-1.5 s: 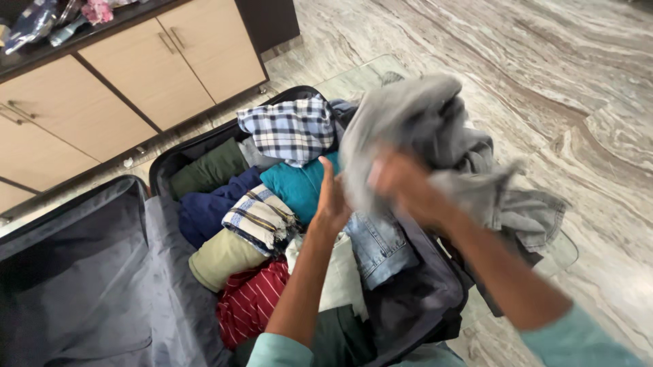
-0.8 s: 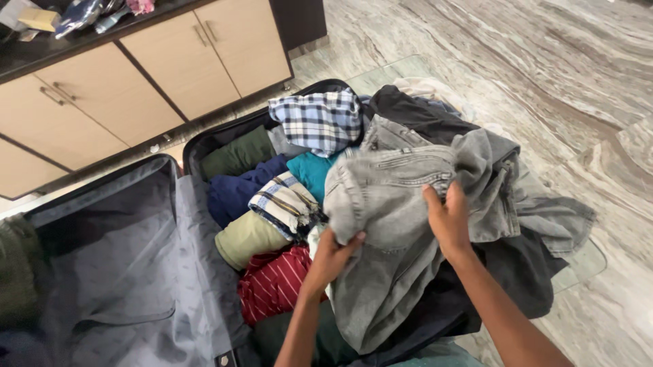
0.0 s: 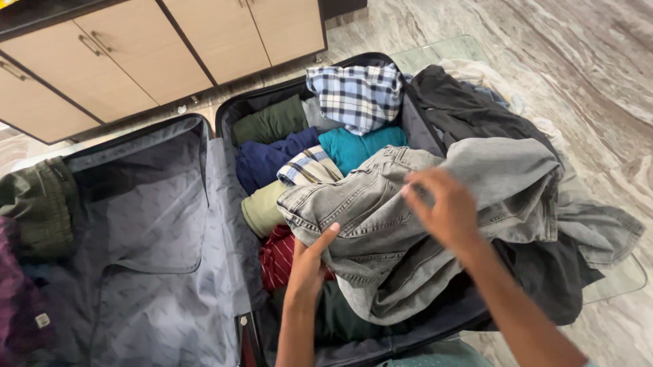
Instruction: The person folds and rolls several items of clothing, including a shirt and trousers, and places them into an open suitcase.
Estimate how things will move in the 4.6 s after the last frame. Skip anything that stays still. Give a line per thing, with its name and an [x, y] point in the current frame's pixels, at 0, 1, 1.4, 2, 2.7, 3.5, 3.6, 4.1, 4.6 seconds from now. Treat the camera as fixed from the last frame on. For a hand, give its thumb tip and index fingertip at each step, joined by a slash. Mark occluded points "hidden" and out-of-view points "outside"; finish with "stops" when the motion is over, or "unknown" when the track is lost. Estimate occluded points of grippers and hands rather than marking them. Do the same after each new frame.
light grey jeans: [393, 219] [327, 262] [378, 302] [388, 264] [406, 242] [420, 248] [420, 248] [424, 253] [436, 230]
left hand: [334, 229]/[326, 209] [250, 192]/[247, 177] [387, 261]/[389, 206] [341, 211]/[348, 219] [346, 232]/[345, 225] [337, 269]/[339, 252] [339, 266]/[342, 238] [346, 262]/[351, 242] [343, 292]/[349, 240]
right hand: [404, 192]/[409, 182] [374, 243]/[371, 238] [378, 213]/[365, 214] [407, 176]/[388, 177] [432, 144]/[429, 130] [475, 146]/[471, 139] [468, 158]/[466, 151] [472, 168]/[476, 160] [515, 118]/[510, 123]

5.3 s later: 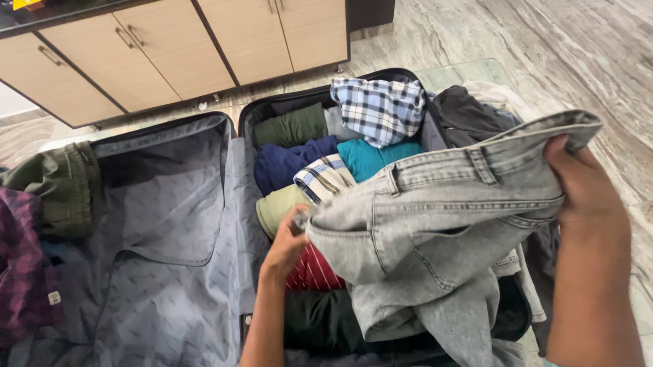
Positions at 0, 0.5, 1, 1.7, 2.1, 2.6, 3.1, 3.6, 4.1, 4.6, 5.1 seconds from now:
light grey jeans: [439, 240] [452, 255] [382, 282] [370, 183] [373, 165] [385, 168] [388, 170] [396, 160] [394, 163] [397, 169] [370, 181]
left hand: [317, 232]/[315, 211] [381, 236]/[403, 195] [350, 195]/[349, 169] [51, 134]/[33, 130] [261, 106]/[258, 109] [360, 199]/[358, 210] [334, 174]/[332, 191] [344, 189]/[363, 199] [397, 192]/[398, 185] [278, 168]/[277, 163] [316, 213]/[307, 211]
right hand: [554, 137]/[539, 134] [495, 148]/[483, 129] [387, 250]/[391, 219] [541, 75]/[531, 89] [436, 105]/[452, 103] [393, 249]/[419, 234] [445, 191]/[440, 196] [449, 190]/[435, 185] [423, 212]/[410, 207] [502, 153]/[498, 142] [386, 225]/[381, 227]

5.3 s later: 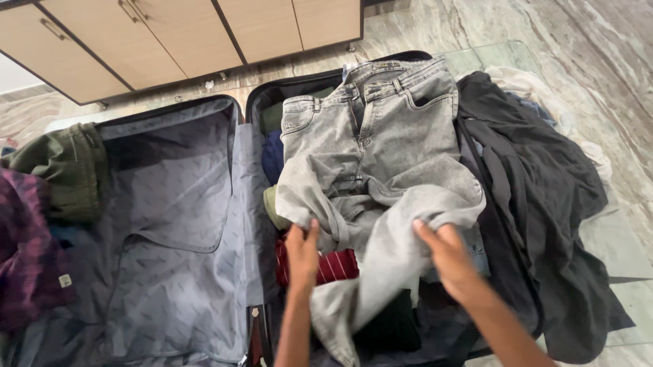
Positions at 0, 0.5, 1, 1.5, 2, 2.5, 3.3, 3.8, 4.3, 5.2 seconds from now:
left hand: [318, 220]/[316, 214] [264, 212]/[277, 202] [303, 239]/[305, 213] [336, 245]/[331, 213] [290, 212]/[283, 186] [288, 149]/[276, 155] [285, 129]/[275, 112] [275, 192]/[265, 194] [272, 223]/[248, 205] [277, 230]/[278, 211]
right hand: [422, 225]/[415, 225] [460, 221]/[461, 209] [453, 251]/[453, 252] [408, 282]/[417, 237] [363, 327]/[361, 317] [383, 314]/[382, 286] [387, 323]/[389, 293] [384, 344]/[358, 309] outside/[347, 344] [389, 348]/[342, 342]

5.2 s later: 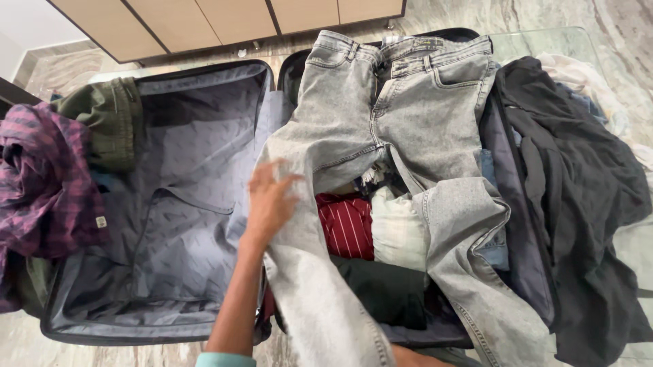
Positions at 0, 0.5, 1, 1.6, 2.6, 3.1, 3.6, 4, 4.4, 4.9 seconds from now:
left hand: [296, 200]/[300, 181] [344, 265]/[365, 267] [320, 235]/[317, 233] [285, 231]/[283, 223] [363, 234]/[351, 205] [414, 229]/[404, 225] [446, 240]/[445, 231] [476, 346]/[440, 333] [469, 265]/[468, 241] [453, 314]/[455, 310]
right hand: [400, 326]/[353, 314] [419, 294]/[373, 286] [382, 256]/[391, 249] [322, 291]/[321, 277] [379, 300]/[383, 290] [477, 281]/[503, 269] [558, 287]/[554, 291] outside/[588, 357] [635, 318]/[593, 293] [582, 234]/[572, 224]

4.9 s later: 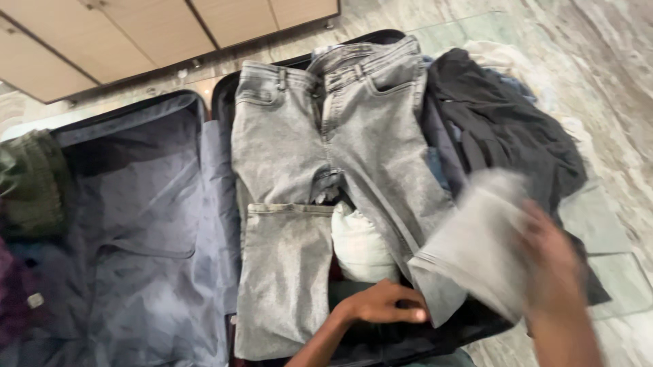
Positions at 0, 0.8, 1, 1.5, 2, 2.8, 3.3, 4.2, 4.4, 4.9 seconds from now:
light grey jeans: [352, 178] [349, 174] [349, 175] [352, 180] [349, 180] [348, 184] [345, 181] [378, 175] [405, 181] [413, 183]
left hand: [421, 320]/[424, 312] [439, 300]/[428, 295] [435, 295]/[434, 293] [429, 295]/[421, 301] [419, 283]/[413, 292] [279, 233]/[239, 222] [262, 227]/[251, 213] [408, 218]/[378, 174] [463, 216]/[434, 179] [484, 245]/[472, 212]
right hand: [525, 219]/[516, 208] [453, 241]/[470, 213] [474, 250]/[483, 239] [514, 269]/[530, 254] [489, 302]/[463, 273] [333, 268]/[335, 246] [264, 195]/[276, 209] [376, 109]/[372, 100] [425, 114]/[431, 107] [405, 73]/[420, 66]

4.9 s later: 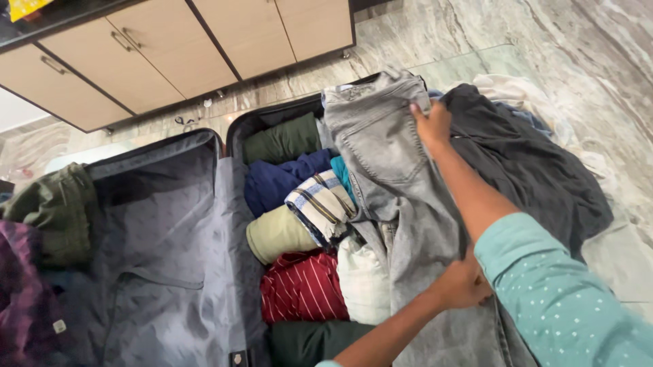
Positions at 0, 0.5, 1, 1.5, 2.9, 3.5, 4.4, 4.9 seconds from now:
light grey jeans: [418, 214] [408, 204] [418, 210] [418, 213] [416, 214] [409, 216] [383, 206] [380, 203]
left hand: [491, 286]/[479, 248] [344, 134]/[321, 137] [343, 110]/[324, 97] [460, 364]/[457, 337] [457, 351]/[467, 336] [452, 347]/[446, 292] [348, 326]/[368, 303] [363, 306]/[357, 283]
right hand: [409, 104]/[425, 97] [390, 212]/[397, 188] [389, 302]/[384, 259] [463, 265]/[463, 262] [469, 304]/[461, 295] outside/[448, 287] [389, 343]/[384, 304] [385, 307]/[396, 292]

